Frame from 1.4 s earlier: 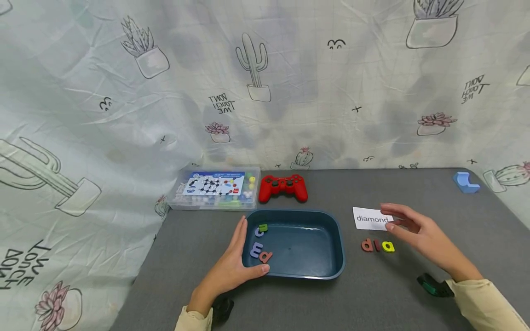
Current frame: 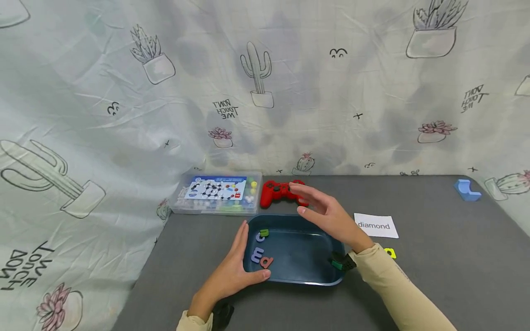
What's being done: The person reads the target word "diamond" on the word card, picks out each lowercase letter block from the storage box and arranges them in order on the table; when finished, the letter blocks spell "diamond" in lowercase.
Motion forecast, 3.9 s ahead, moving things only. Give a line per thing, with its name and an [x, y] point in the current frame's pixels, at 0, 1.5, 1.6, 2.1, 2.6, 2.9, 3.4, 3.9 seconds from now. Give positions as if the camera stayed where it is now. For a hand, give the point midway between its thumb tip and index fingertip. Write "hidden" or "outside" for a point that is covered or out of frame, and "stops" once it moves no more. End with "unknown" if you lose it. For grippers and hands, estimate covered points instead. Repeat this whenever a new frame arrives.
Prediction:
purple letter m block: [258, 255] [258, 255] [257, 255] [266, 257] [269, 257] [270, 255] [270, 250] [276, 243]
reddish-brown letter d block: [266, 262] hidden hidden [269, 266] [271, 268] [275, 270] stops
right hand: [293, 200] [252, 257] [252, 259] [260, 263] [264, 263] [264, 260] [261, 250] [270, 247]

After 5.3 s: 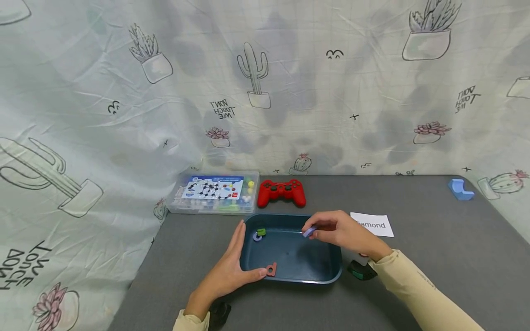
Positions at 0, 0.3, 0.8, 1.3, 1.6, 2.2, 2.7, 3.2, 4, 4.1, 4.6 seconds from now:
purple letter m block: [309, 232] [319, 231] [333, 230] [347, 230] [354, 234] [374, 242] [396, 244] [403, 251] stops
right hand: [305, 235] [314, 234] [330, 232] [343, 232] [351, 235] [374, 241] [393, 244] [402, 254] stops

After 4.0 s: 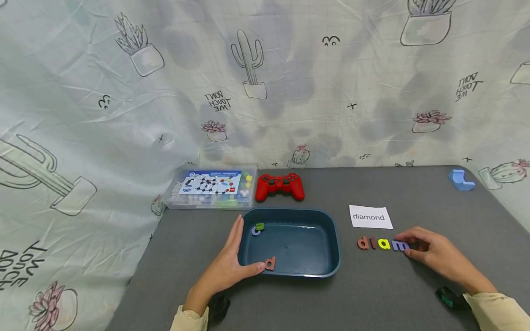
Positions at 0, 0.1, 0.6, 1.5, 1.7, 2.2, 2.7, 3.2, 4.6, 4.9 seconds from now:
right hand: [401, 248] [400, 249] [401, 248] [400, 245] [402, 237] [388, 206] [353, 194] [307, 191] [254, 225] [250, 230]

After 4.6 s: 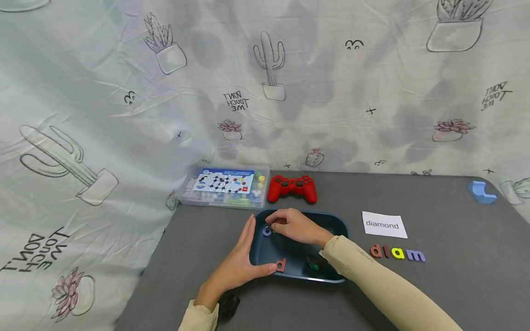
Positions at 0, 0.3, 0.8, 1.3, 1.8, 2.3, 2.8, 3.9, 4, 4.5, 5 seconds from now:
purple letter o block: [267, 231] [267, 231] [270, 238] [270, 231] [274, 217] [294, 217] [318, 220] [370, 235] [373, 234] [387, 237] [405, 243]
right hand: [266, 226] [262, 230] [263, 243] [261, 238] [268, 220] [289, 222] [310, 225] [362, 236] [365, 236] [381, 240] [401, 244]

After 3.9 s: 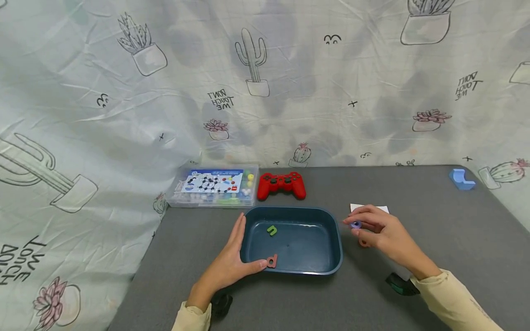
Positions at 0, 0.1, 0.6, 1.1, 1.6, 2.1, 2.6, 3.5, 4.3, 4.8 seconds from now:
purple letter o block: [355, 225] [358, 224] [372, 227] [390, 231] [408, 234] [417, 240] stops
right hand: [348, 227] [351, 227] [366, 230] [386, 233] [404, 237] [416, 242] [415, 245] [415, 242] [382, 210] [338, 195]

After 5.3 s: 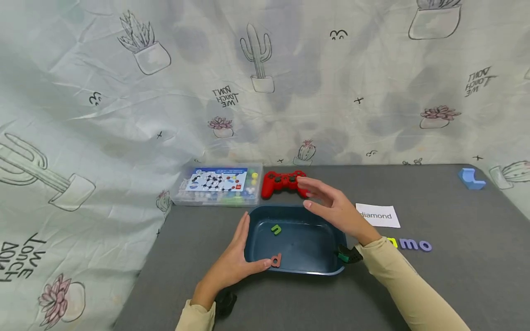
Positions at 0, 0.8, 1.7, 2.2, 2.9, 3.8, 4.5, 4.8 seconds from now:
green letter n block: [276, 229] [276, 229] [276, 229] [280, 239] [278, 229] [300, 224] [317, 230] [324, 231]
right hand: [300, 192] [265, 208] [265, 237] [273, 244] [271, 234] [295, 223] [314, 233] [320, 235]

